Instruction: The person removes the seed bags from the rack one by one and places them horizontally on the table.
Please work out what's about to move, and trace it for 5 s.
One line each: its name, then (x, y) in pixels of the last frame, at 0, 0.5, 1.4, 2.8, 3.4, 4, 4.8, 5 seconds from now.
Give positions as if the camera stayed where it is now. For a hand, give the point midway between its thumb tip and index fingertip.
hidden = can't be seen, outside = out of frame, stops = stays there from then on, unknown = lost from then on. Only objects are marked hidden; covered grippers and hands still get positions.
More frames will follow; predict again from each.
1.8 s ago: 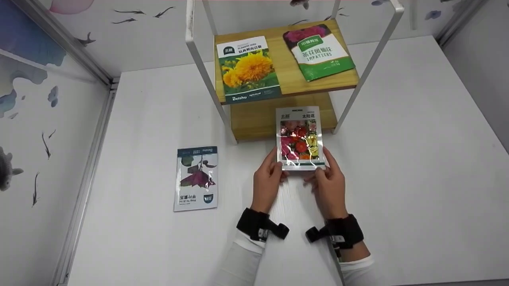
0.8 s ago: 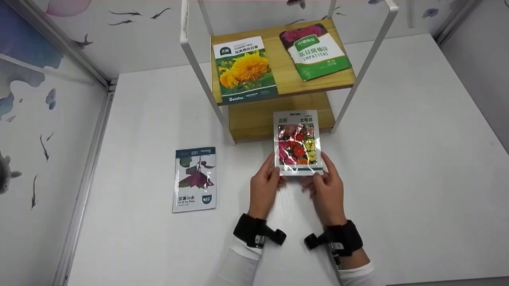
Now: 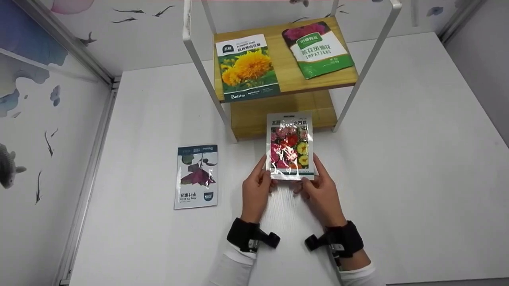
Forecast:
white seed packet with multicolored flowers: (289, 146) (282, 151) (270, 159) (255, 169) (249, 170) (244, 171) stops
left hand: (271, 163) (264, 169) (253, 179) (239, 189) (233, 190) (228, 189) stops
right hand: (311, 167) (304, 171) (292, 179) (278, 187) (271, 188) (266, 187) (264, 189) (263, 191)

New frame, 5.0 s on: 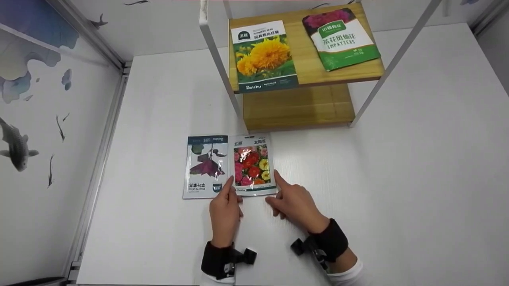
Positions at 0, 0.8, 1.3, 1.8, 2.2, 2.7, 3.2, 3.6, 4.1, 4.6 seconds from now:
left hand: (238, 182) (240, 181) (239, 181) (239, 180) (238, 179) (238, 176) (236, 162) (240, 148) (248, 127) (241, 105)
right hand: (274, 185) (273, 186) (274, 184) (277, 178) (279, 176) (287, 167) (302, 148) (315, 132) (315, 109) (310, 90)

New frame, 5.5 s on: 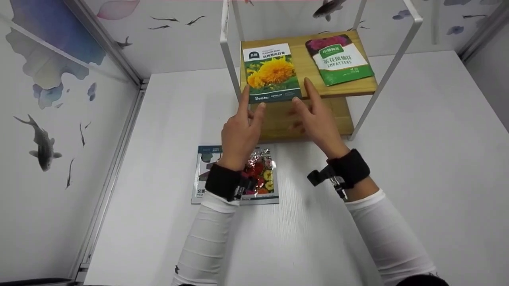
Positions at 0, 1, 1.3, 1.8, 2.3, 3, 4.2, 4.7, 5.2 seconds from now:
yellow sunflower seed packet: (271, 73) (271, 70) (271, 71) (272, 74) (274, 75) (275, 80) (277, 89) (278, 92) (282, 99)
left hand: (259, 97) (260, 90) (258, 90) (259, 91) (259, 92) (259, 96) (260, 105) (261, 108) (262, 115)
right hand: (304, 89) (301, 88) (301, 87) (303, 89) (303, 88) (302, 92) (303, 101) (305, 106) (309, 113)

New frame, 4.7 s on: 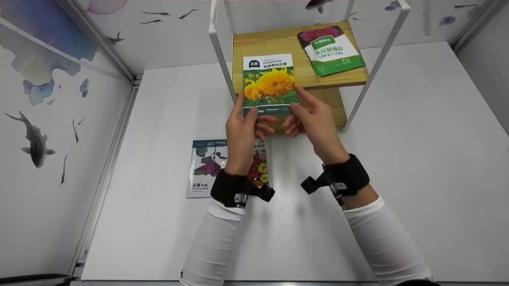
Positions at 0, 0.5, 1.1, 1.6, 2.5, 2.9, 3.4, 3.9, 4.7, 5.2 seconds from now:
yellow sunflower seed packet: (270, 84) (274, 90) (276, 101) (278, 107) (282, 119) (287, 124) (291, 134) (297, 141) (306, 145) (309, 148)
left hand: (253, 100) (254, 106) (257, 119) (258, 126) (262, 141) (266, 147) (271, 155) (279, 160) (289, 163) (292, 164)
right hand: (296, 97) (300, 104) (305, 116) (308, 124) (314, 136) (318, 143) (322, 155) (327, 161) (334, 164) (336, 167)

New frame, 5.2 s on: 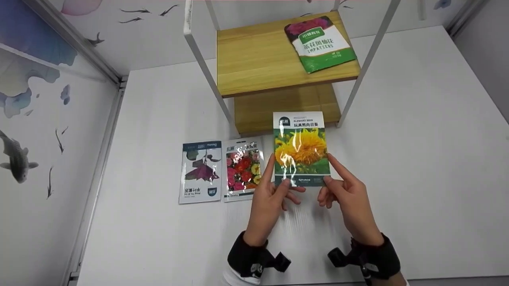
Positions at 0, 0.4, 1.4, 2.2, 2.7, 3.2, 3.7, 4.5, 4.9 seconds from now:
yellow sunflower seed packet: (301, 149) (304, 154) (303, 159) (305, 161) (305, 162) (304, 164) stops
left hand: (284, 167) (287, 171) (288, 176) (291, 181) stops
right hand: (330, 167) (331, 171) (328, 175) (331, 178) (332, 181) (331, 183) stops

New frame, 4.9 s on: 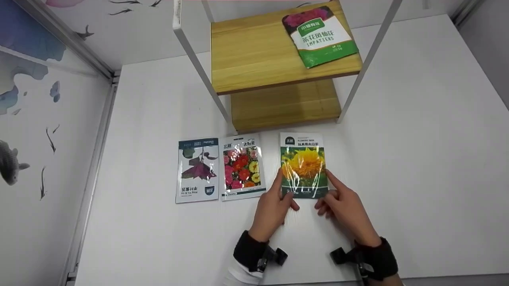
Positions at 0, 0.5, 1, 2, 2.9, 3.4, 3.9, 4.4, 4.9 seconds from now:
left hand: (290, 180) (291, 179) (292, 178) (291, 178) (291, 179) (291, 179) (291, 179) (289, 177) (280, 166)
right hand: (328, 183) (328, 184) (325, 182) (324, 180) (324, 180) (323, 180) (324, 179) (327, 177) (330, 171)

